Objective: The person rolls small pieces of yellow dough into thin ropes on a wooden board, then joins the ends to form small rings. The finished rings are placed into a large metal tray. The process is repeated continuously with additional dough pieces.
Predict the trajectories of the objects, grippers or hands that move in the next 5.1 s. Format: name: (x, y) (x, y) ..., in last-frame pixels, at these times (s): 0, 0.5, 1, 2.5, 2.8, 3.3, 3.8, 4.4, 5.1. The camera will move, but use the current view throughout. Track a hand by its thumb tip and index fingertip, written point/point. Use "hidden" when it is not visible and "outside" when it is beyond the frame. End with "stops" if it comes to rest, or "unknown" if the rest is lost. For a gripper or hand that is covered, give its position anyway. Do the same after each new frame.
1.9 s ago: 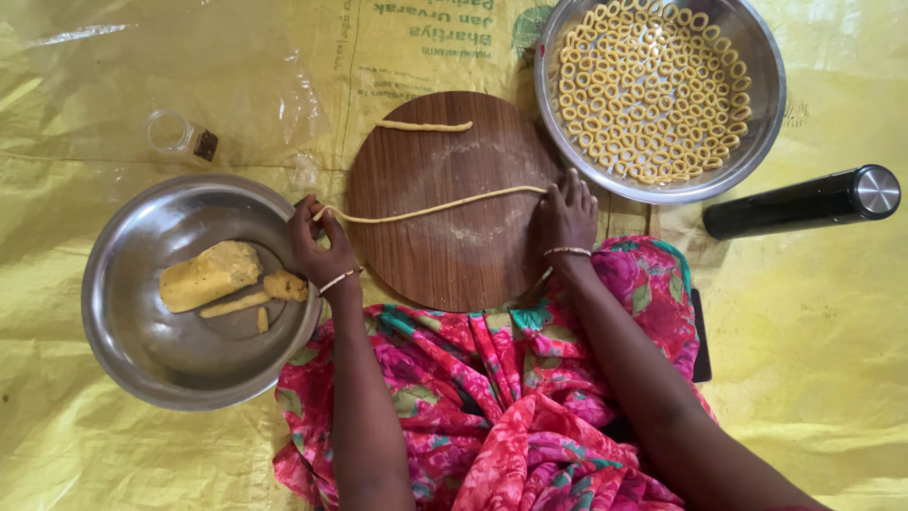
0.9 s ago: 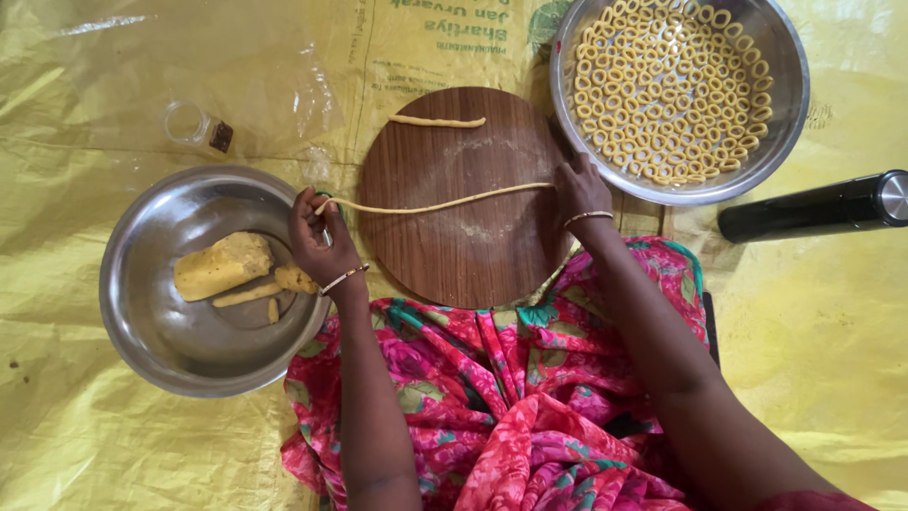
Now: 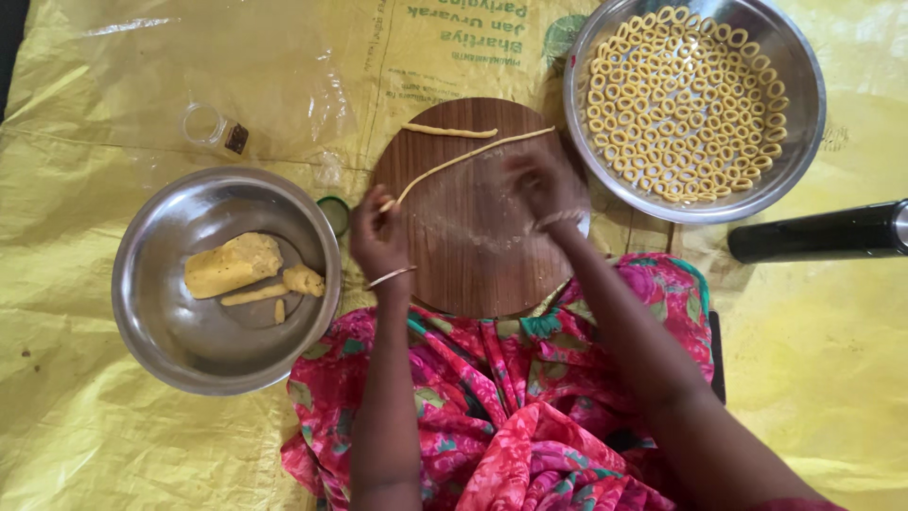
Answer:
left hand: (396, 206)/(379, 187) (464, 219)/(465, 183) (439, 222)/(450, 222) (461, 210)/(461, 203) (459, 208)/(460, 202) (465, 215)/(459, 207) (438, 208)/(431, 202) (428, 200)/(429, 198) (432, 201)/(435, 201)
right hand: (518, 182)/(512, 166) (478, 218)/(479, 200) (477, 230)/(472, 217) (473, 214)/(473, 203) (473, 212)/(474, 206) (472, 216)/(464, 201) (470, 216)/(462, 207) (464, 230)/(455, 226) (467, 234)/(453, 227)

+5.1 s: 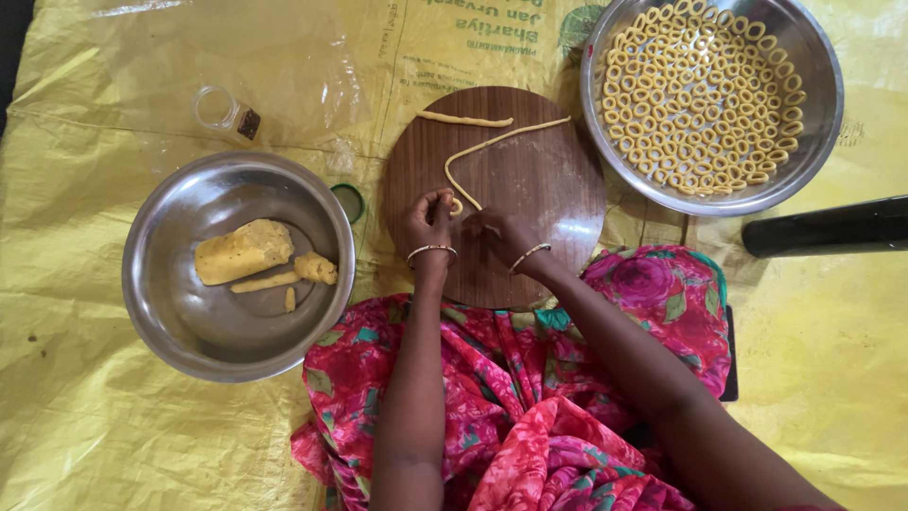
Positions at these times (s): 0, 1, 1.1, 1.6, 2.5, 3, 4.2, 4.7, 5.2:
small yellow dough ring: (454, 207) (474, 202) (475, 202) (479, 205) (478, 200) (506, 196) hidden hidden hidden
left hand: (448, 194)/(451, 194) (465, 201)/(465, 195) (464, 199)/(464, 194) (468, 206)/(466, 194) (462, 201)/(456, 187) (444, 200)/(439, 193) (459, 205)/(459, 199) stops
right hand: (482, 228)/(468, 220) (483, 202)/(483, 195) (483, 202)/(484, 197) (491, 202)/(486, 197) (487, 197)/(482, 198) (516, 196)/(512, 178) (488, 208)/(483, 198) (485, 211)/(487, 200) (484, 211)/(477, 198)

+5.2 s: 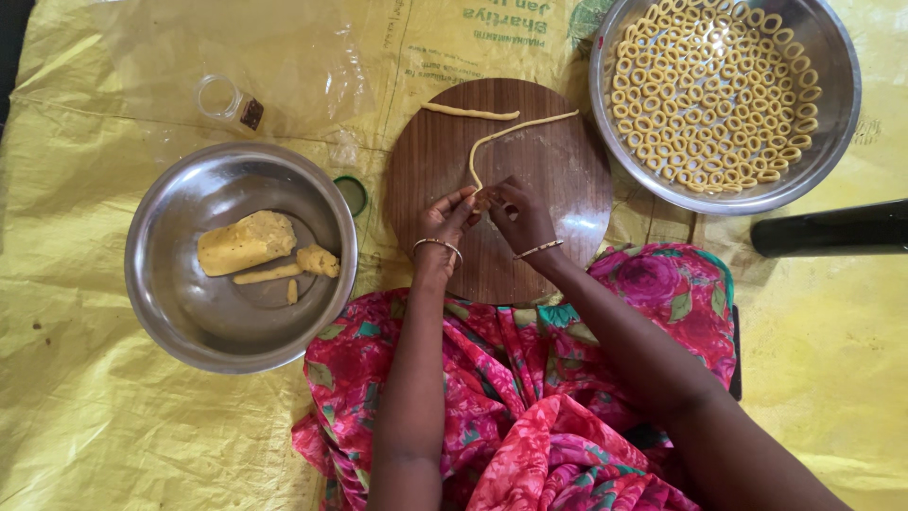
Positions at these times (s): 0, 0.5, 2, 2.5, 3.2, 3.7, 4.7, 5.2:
small yellow dough ring: hidden (466, 204) (467, 205) (475, 207) (477, 201) (474, 191) (534, 168) (524, 177)
left hand: (470, 199)/(473, 191) (476, 203)/(463, 200) (458, 196)/(461, 193) (463, 201)/(461, 191) (463, 199)/(462, 186) (463, 193)/(458, 182) (493, 228)/(475, 223) (465, 205)/(464, 205)
right hand: (489, 205)/(482, 192) (482, 205)/(471, 190) (477, 198)/(476, 192) (482, 195)/(478, 189) (484, 191)/(479, 186) (491, 182)/(489, 176) (558, 176)/(553, 160) (489, 224)/(504, 214)

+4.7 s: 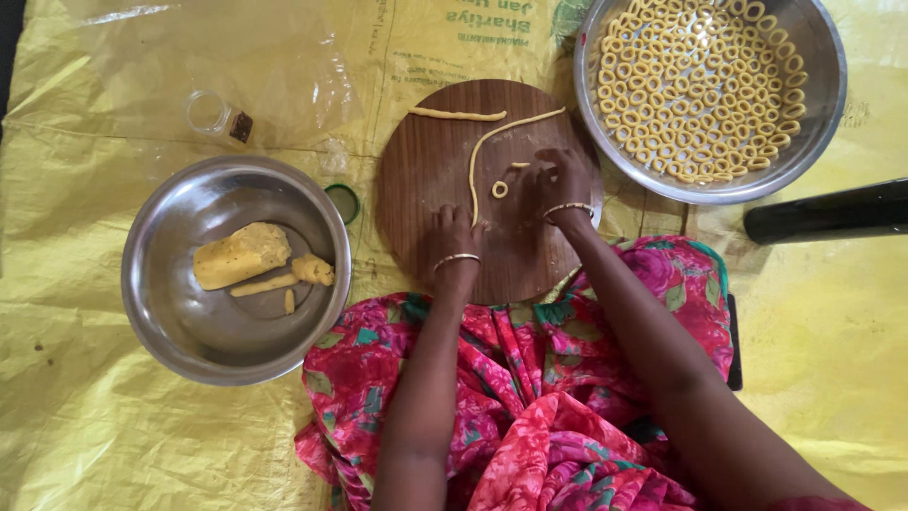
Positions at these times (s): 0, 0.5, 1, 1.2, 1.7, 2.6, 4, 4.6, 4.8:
long yellow dough rope: (480, 142) (480, 142) (477, 144) (490, 145) (488, 155) (502, 146) (506, 158) stops
small yellow dough ring: hidden hidden hidden hidden hidden (470, 198) (438, 200) (456, 200) (460, 199)
left hand: (483, 228)/(465, 224) (455, 205)/(453, 206) (454, 202)/(461, 208) (463, 205)/(461, 203) (450, 192)/(450, 186) (460, 192)/(465, 186) (431, 194)/(431, 187) (443, 194)/(448, 189) (450, 196)/(453, 189)
right hand: (545, 172)/(540, 156) (479, 223)/(493, 213) (474, 228)/(481, 218) (481, 233)/(483, 226) (486, 196)/(486, 182) (480, 198)/(477, 185) (469, 211)/(463, 207) (463, 198)/(463, 192) (467, 196)/(467, 189)

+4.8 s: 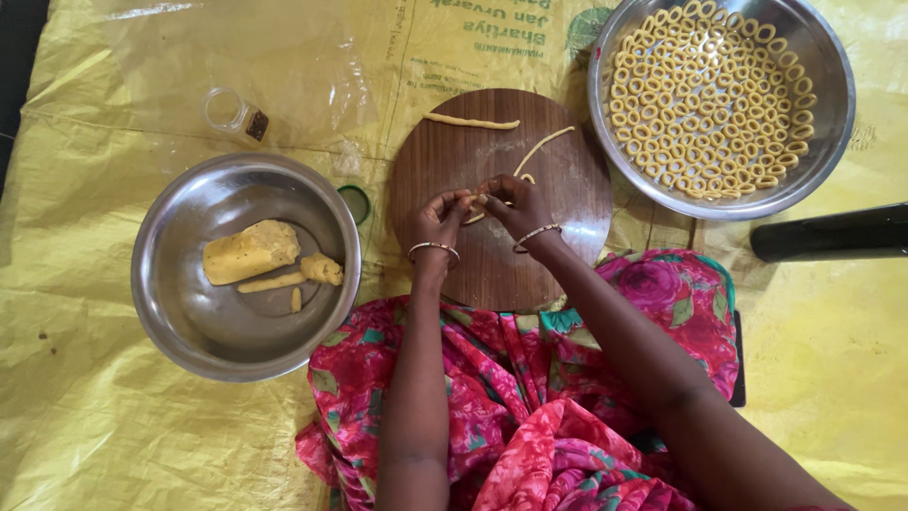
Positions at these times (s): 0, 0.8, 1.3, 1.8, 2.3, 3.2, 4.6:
small yellow dough ring: (475, 203) (478, 204) (482, 200) (509, 191) (545, 183) hidden (549, 193)
left hand: (465, 199)/(468, 192) (466, 200)/(464, 189) (466, 197)/(463, 183) (463, 195)/(460, 185) (474, 213)/(469, 212) outside (432, 227)/(431, 221)
right hand: (482, 200)/(482, 193) (487, 198)/(486, 191) (489, 193)/(490, 185) (517, 178)/(519, 166) (560, 180)/(555, 167) (542, 219)/(530, 205) outside

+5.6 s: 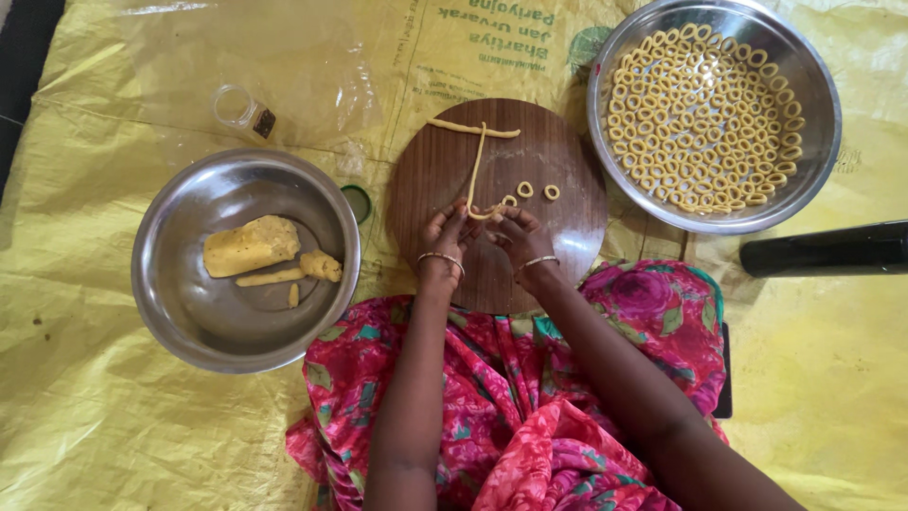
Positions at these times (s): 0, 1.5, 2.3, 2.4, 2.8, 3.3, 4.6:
left hand: (461, 210)/(464, 203) (473, 207)/(474, 202) (468, 219)/(461, 207) (459, 212)/(458, 205) (443, 203)/(443, 197) (455, 204)/(461, 199) (462, 213)/(460, 202)
right hand: (499, 217)/(496, 212) (490, 218)/(486, 202) (482, 221)/(478, 212) (481, 222)/(476, 212) (475, 221)/(471, 211) (480, 206)/(479, 201) (487, 207)/(481, 205)

